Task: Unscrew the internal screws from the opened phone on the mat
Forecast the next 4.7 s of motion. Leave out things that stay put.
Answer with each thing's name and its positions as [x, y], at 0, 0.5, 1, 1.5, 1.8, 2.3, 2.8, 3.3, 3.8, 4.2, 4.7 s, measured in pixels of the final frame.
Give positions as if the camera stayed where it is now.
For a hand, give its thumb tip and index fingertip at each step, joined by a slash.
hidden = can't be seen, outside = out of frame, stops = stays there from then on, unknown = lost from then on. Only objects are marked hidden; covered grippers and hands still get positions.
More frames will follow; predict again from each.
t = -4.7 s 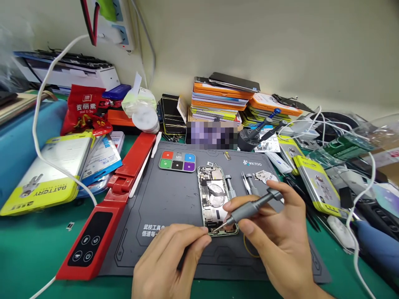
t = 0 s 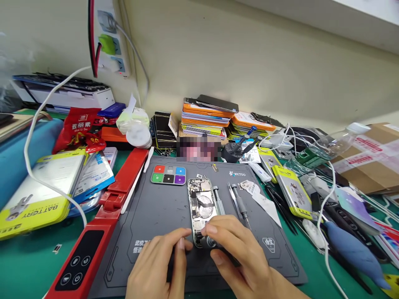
grey precision screwdriver: [209, 242] [209, 240] [208, 242] [209, 243] [209, 242] [209, 241] [208, 242] [209, 242] [225, 225] [209, 221] [206, 224]
right hand: [217, 251]/[204, 231] [217, 250]/[206, 232] [215, 249]/[204, 232] [214, 251]/[205, 231] [215, 249]/[205, 230] [214, 248]/[205, 229] [212, 249]/[205, 230] [217, 250]/[206, 228] [221, 230]/[234, 205] [209, 229]/[212, 203] [204, 230]/[203, 207]

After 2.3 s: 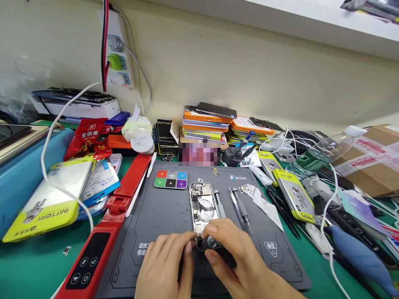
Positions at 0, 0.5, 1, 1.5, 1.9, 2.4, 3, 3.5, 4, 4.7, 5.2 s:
grey precision screwdriver: [209, 243] [208, 243] [209, 243] [224, 227] [209, 224] [206, 227] [206, 230] [206, 230] [204, 232] [212, 233] [213, 209]
right hand: [215, 250]/[205, 230] [213, 251]/[205, 231] [217, 251]/[205, 229] [221, 232]/[231, 207] [209, 232]/[211, 205] [205, 233]/[203, 209] [218, 241]/[208, 216] [214, 241]/[209, 215] [208, 240]/[206, 217] [218, 238]/[222, 215] [215, 216]/[218, 190]

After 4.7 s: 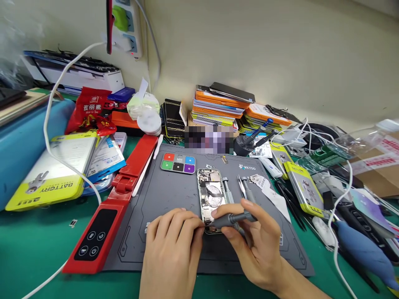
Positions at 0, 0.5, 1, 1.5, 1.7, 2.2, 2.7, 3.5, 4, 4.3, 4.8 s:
grey precision screwdriver: [228, 220] [228, 196] [223, 196] [226, 197] [241, 200] [224, 210] [222, 212] [226, 217] stops
right hand: [232, 225]/[246, 203] [228, 203]/[235, 177] [229, 205]/[226, 181] [226, 205]/[236, 178] [240, 207]/[263, 181] [227, 220]/[237, 192] [223, 222]/[231, 194] [232, 224]/[243, 196] stops

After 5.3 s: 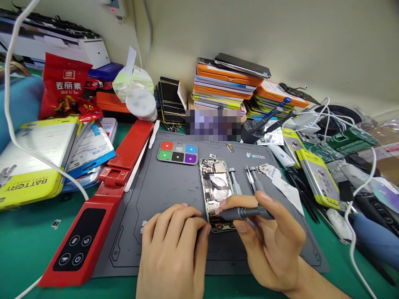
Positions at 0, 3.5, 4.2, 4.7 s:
grey precision screwdriver: [236, 214] [250, 208] [246, 207] [245, 209]
left hand: [198, 223]/[206, 226] [205, 239]/[219, 238] [206, 239]/[222, 240] [209, 242]/[228, 244]
right hand: [239, 223]/[260, 194] [264, 206]/[260, 169] [259, 205]/[250, 171] [255, 202]/[245, 169]

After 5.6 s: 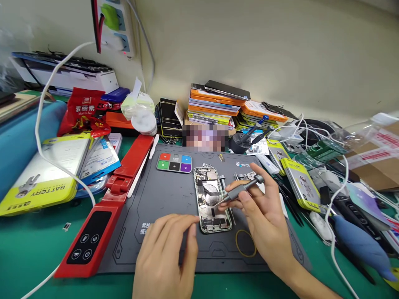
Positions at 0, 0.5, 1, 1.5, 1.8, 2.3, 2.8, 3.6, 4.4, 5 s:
grey precision screwdriver: [236, 193] [225, 198] [219, 198] [216, 197] [216, 198] [218, 199] stops
right hand: [244, 189]/[250, 166] [226, 205]/[235, 179] [221, 205]/[228, 178] [227, 200]/[222, 175] [230, 197]/[222, 176] [226, 205]/[222, 182] [224, 207]/[226, 179] stops

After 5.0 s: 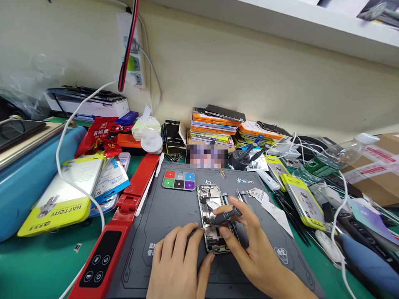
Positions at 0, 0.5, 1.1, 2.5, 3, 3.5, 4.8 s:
grey precision screwdriver: [223, 218] [232, 216] [242, 223] [241, 208] [245, 209] [241, 215] hidden
left hand: [197, 245]/[203, 232] [199, 244]/[204, 233] [192, 249]/[202, 246] [201, 245]/[211, 239] [202, 250]/[203, 239] [205, 213]/[197, 234] [195, 215]/[193, 228]
right hand: [228, 229]/[229, 199] [237, 223]/[243, 201] [250, 229]/[256, 203] [246, 208]/[248, 185] [251, 208]/[253, 185] [246, 219]/[249, 192] unknown

